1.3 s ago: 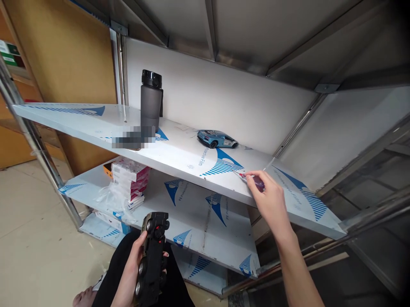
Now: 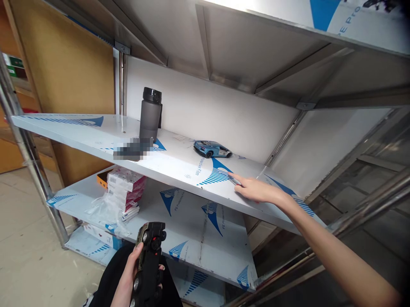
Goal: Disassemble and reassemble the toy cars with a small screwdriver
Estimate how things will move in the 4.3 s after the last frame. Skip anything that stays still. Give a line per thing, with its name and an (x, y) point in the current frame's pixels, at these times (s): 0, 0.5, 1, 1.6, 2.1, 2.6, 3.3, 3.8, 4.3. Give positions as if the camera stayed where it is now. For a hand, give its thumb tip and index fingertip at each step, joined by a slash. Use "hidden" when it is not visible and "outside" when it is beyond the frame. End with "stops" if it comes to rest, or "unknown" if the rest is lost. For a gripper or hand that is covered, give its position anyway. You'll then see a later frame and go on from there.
small purple and red screwdriver: (236, 180) (219, 275) outside outside outside outside outside (182, 305) (181, 306)
left hand: (146, 243)/(153, 246) (142, 241)/(150, 254) unknown
right hand: (234, 186)/(227, 174) (217, 276)/(211, 268) outside outside (189, 301)/(181, 304) (188, 302)/(180, 306) (189, 295)/(180, 303) (188, 292)/(179, 304) (188, 292)/(180, 303)

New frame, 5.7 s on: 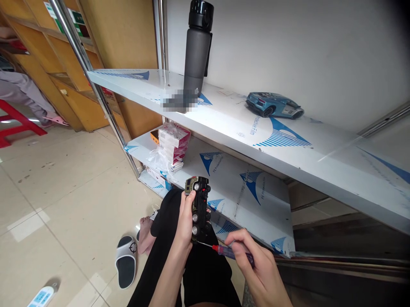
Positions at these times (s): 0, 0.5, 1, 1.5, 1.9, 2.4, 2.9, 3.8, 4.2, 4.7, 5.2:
right hand: (234, 243)/(226, 246) (236, 243)/(227, 243) (233, 246)/(227, 251) (238, 246)/(237, 253) (235, 248)/(233, 255) (233, 248)/(230, 255) (238, 238)/(229, 246) (237, 243)/(226, 243) (236, 242)/(228, 244) (231, 239)/(225, 239) (232, 241)/(230, 251)

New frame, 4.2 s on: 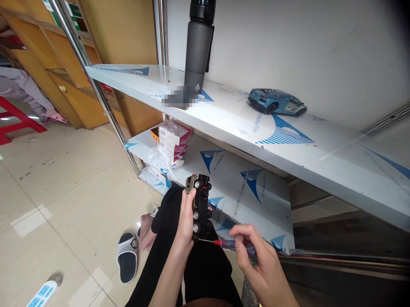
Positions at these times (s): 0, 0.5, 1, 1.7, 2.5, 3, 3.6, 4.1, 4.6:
small purple and red screwdriver: (229, 244) (228, 242) (230, 245) (259, 232) (323, 150) (305, 136) (305, 130) (259, 241) (243, 247)
right hand: (238, 239)/(230, 241) (233, 237)/(227, 236) (234, 238)/(232, 248) (268, 229)/(256, 229) (316, 151)/(305, 150) (302, 140)/(286, 134) (309, 131)/(295, 128) (255, 233)/(254, 249) (238, 237)/(239, 253)

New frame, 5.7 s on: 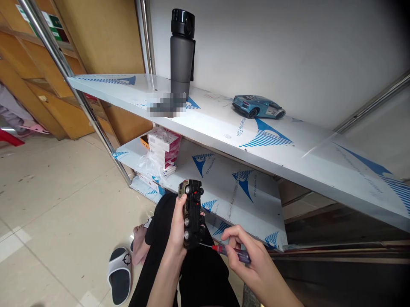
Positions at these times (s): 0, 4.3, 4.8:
small purple and red screwdriver: (228, 251) (229, 246) (231, 243)
right hand: (227, 244)/(223, 245) (234, 235)/(229, 239) (237, 234)/(231, 237)

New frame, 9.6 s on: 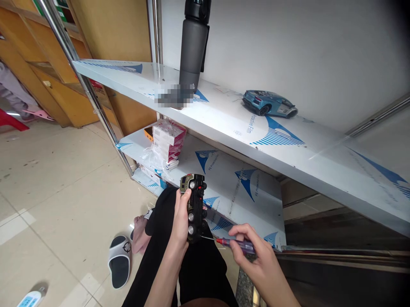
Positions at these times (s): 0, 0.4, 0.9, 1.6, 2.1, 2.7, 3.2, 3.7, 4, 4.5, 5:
dark green toy military truck: (195, 206) (194, 206) (193, 207) (194, 204) (192, 202) (192, 201) (192, 199) (199, 205) (208, 213) (217, 221) (216, 230)
small purple and red screwdriver: (231, 243) (233, 245) (252, 233) (350, 170) (343, 170) (336, 164) (356, 147) (348, 157) stops
right hand: (234, 238)/(230, 243) (236, 242)/(233, 250) (257, 231)/(246, 228) (348, 170)/(332, 168) (338, 172)/(322, 163) (339, 168)/(312, 155) (355, 152)/(343, 148) (409, 151)/(385, 149) (243, 209)/(238, 203) (221, 209)/(218, 208) (217, 220)/(217, 217)

